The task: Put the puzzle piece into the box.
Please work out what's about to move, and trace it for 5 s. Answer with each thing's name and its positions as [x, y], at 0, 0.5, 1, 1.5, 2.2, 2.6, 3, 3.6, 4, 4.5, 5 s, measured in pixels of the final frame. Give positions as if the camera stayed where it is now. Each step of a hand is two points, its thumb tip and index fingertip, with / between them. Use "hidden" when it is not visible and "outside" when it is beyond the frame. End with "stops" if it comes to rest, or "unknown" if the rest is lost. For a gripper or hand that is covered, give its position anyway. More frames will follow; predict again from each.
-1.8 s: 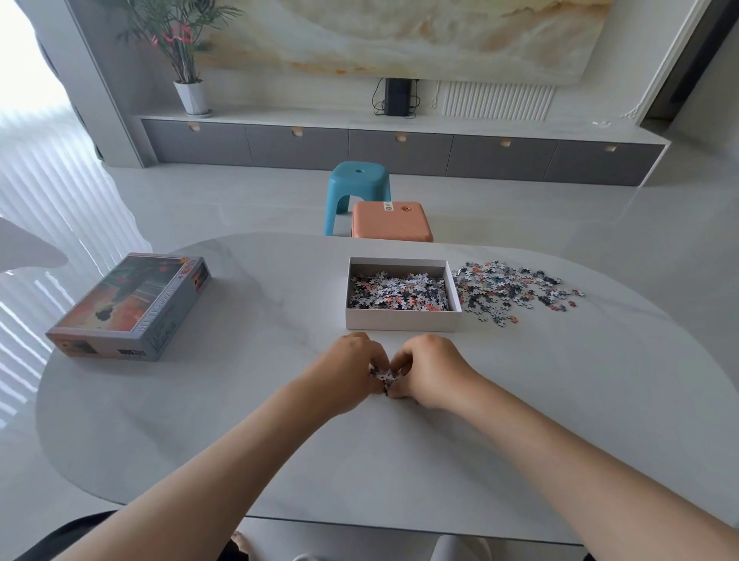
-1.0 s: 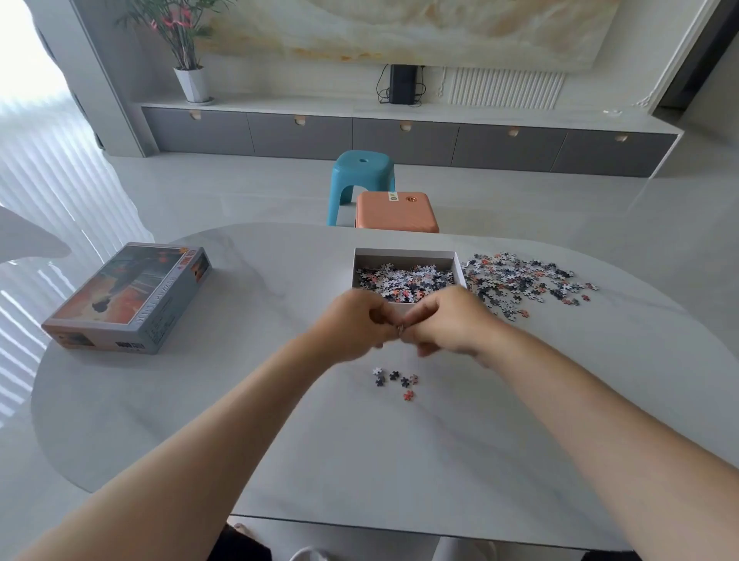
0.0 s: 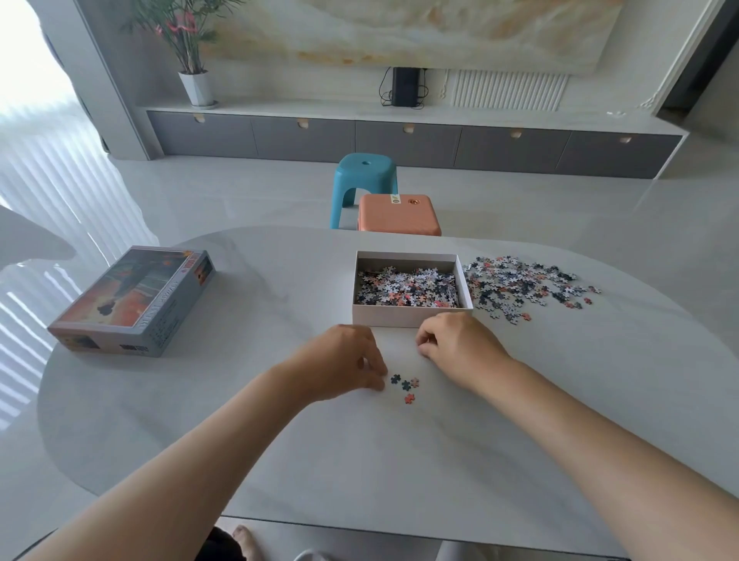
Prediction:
left hand: [385, 385]/[388, 374] [380, 390]/[382, 381] [353, 389]/[362, 380] [362, 384]/[369, 378] [389, 293]/[391, 284] [397, 326]/[402, 328] [391, 381]/[388, 372] [417, 332]/[418, 328] [419, 318]/[420, 287] [411, 316]/[400, 276] [493, 287]/[486, 250]
right hand: [421, 345]/[418, 349] [426, 301]/[423, 302] [411, 382]/[405, 373] [436, 288]/[433, 282] [396, 373]/[402, 374] [435, 296]/[427, 283] [405, 384]/[401, 379] [455, 296]/[453, 278] [443, 307]/[445, 277] [413, 312]/[425, 272] [498, 289]/[498, 266]

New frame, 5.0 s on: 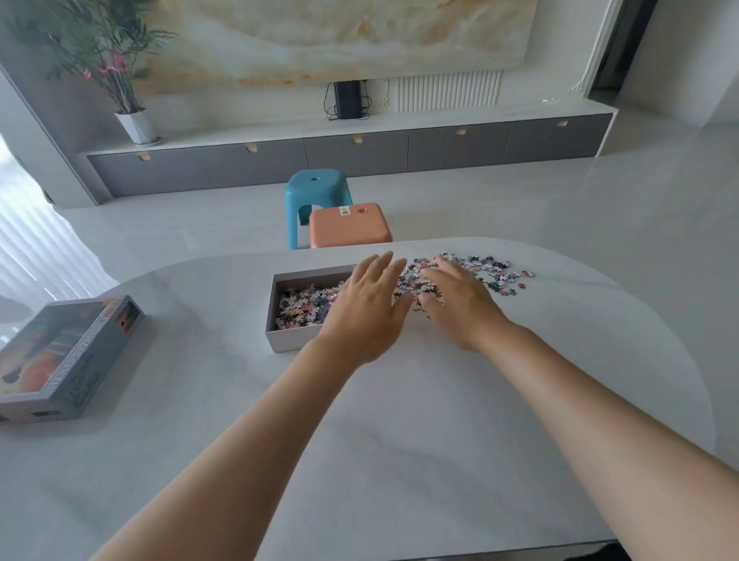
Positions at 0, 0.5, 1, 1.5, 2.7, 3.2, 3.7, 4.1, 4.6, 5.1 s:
open white puzzle box: [319, 308] [319, 308] [319, 308] [319, 308] [319, 308] [319, 308] [319, 308] [319, 308] [319, 308] [344, 316]
pile of puzzle pieces: [473, 275] [459, 277] [454, 283] [462, 313] [415, 398] [396, 395] [365, 398] [371, 391] [351, 404] [351, 404]
left hand: [409, 290]/[401, 254] [442, 272]/[408, 254] [461, 262]/[446, 236] [469, 292]/[459, 266] [353, 341]/[349, 296] [420, 420]/[397, 336] [363, 410]/[345, 333] [386, 428]/[367, 342] [330, 349]/[319, 297] [338, 364]/[346, 336]
right hand: [423, 290]/[423, 267] [476, 286]/[496, 253] [463, 266]/[468, 234] [471, 299]/[465, 267] [398, 354]/[388, 347] [395, 368]/[399, 335] [395, 345]/[386, 340] [381, 378]/[402, 345] [388, 328]/[360, 296] [386, 347]/[374, 332]

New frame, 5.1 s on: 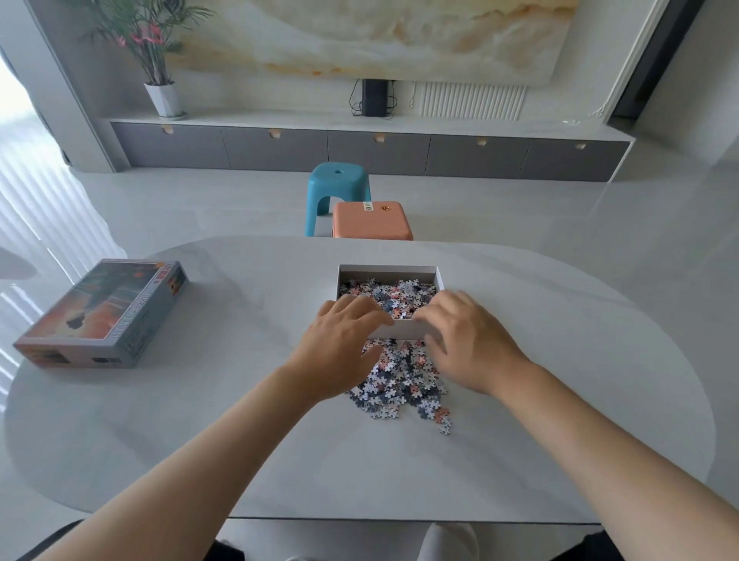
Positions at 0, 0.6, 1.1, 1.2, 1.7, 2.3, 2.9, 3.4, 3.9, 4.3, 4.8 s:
left hand: [385, 344]/[393, 320] [386, 363]/[389, 347] [384, 294]/[385, 281] [382, 300]/[383, 282] [381, 383]/[382, 347] [374, 375]/[378, 361] [383, 290]/[388, 281] [383, 330]/[383, 305] [379, 362]/[377, 341] [383, 405]/[390, 363] [381, 394]/[385, 378]
right hand: [429, 334]/[417, 319] [402, 359]/[393, 347] [403, 294]/[394, 277] [411, 293]/[396, 279] [376, 388]/[374, 342] [381, 381]/[376, 355] [400, 290]/[396, 282] [401, 323]/[391, 303] [416, 376]/[407, 353] [412, 403]/[410, 358] [394, 391]/[391, 364]

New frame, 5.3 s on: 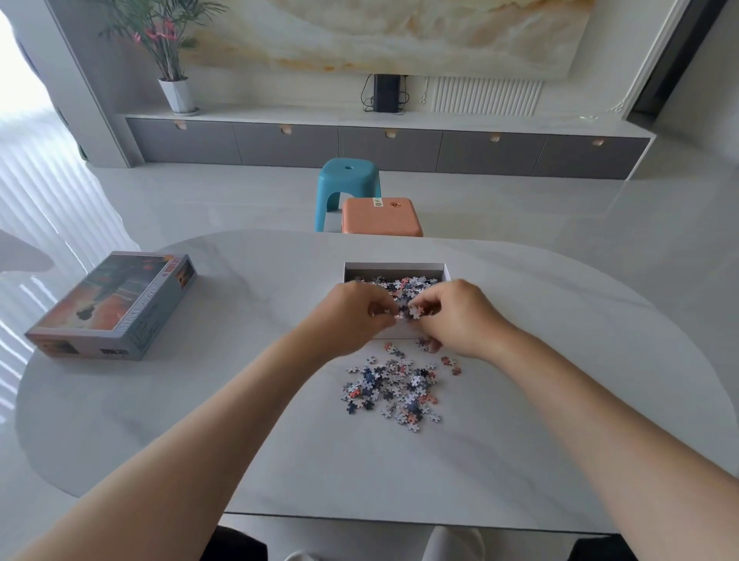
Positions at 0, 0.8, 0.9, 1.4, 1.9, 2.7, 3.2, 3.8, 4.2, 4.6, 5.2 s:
pile of puzzle pieces: [395, 387] [395, 387] [395, 387] [395, 387] [408, 385] [398, 381] [388, 374] [385, 378] [385, 378] [385, 378] [391, 374]
left hand: [393, 316]/[397, 314] [401, 341]/[392, 287] [398, 337]/[390, 284] [395, 334]/[393, 275] [416, 398]/[405, 340] [392, 417]/[384, 334] [388, 377]/[392, 357] [395, 292]/[395, 281] [387, 306]/[393, 300] [378, 396]/[387, 343] [381, 393]/[383, 353]
right hand: [412, 319]/[405, 313] [402, 297]/[410, 275] [398, 298]/[407, 276] [397, 298]/[397, 275] [439, 366]/[423, 339] [415, 396]/[422, 340] [390, 379]/[391, 363] [406, 290]/[399, 282] [410, 292]/[402, 279] [392, 333]/[381, 325] [390, 395]/[394, 348]

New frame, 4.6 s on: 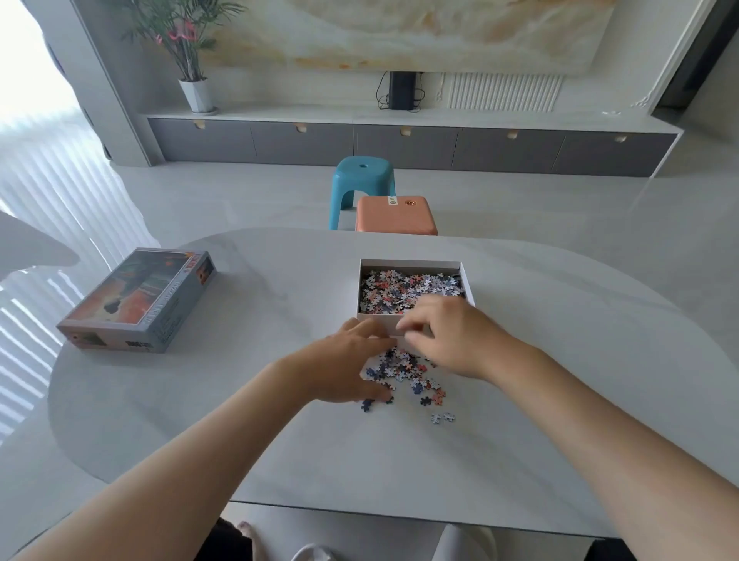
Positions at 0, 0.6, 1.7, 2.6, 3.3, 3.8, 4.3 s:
left hand: [392, 393]/[401, 341] [395, 391]/[397, 351] [403, 305]/[405, 286] [383, 385]/[393, 365] [364, 381]/[379, 353] [386, 381]/[394, 343] [396, 383]/[404, 358]
right hand: [407, 331]/[395, 323] [404, 393]/[408, 347] [430, 297]/[428, 278] [430, 370]/[414, 352] [423, 400]/[422, 351] [419, 394]/[422, 338] [403, 380]/[401, 363]

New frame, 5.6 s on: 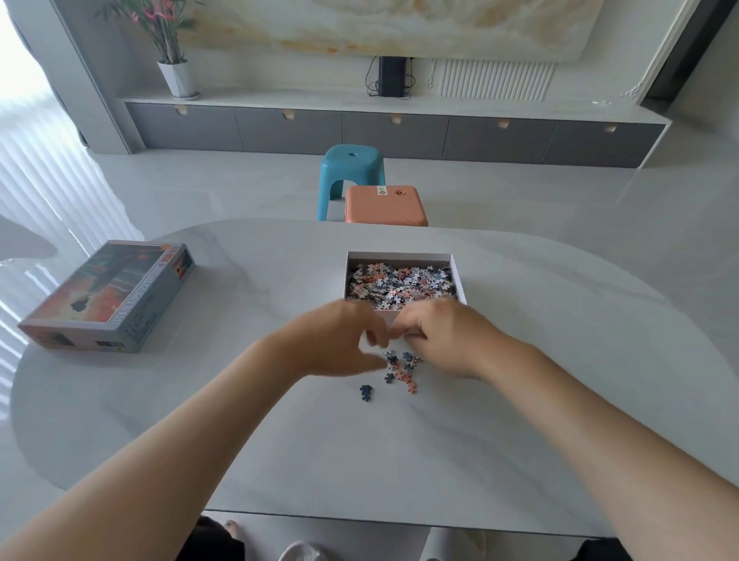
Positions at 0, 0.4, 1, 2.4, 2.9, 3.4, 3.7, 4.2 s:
left hand: [385, 360]/[386, 347] [377, 384]/[386, 357] [402, 379]/[398, 356] [390, 376]/[396, 360] [389, 373]/[393, 369] [372, 287]/[376, 284] [387, 328]/[391, 321] [384, 394]/[386, 375]
right hand: [409, 332]/[386, 333] [415, 355]/[393, 342] [398, 377]/[399, 364] [415, 380]/[404, 362] [422, 377]/[420, 380] [416, 334]/[411, 342] [425, 302]/[415, 300] [441, 409]/[441, 403]

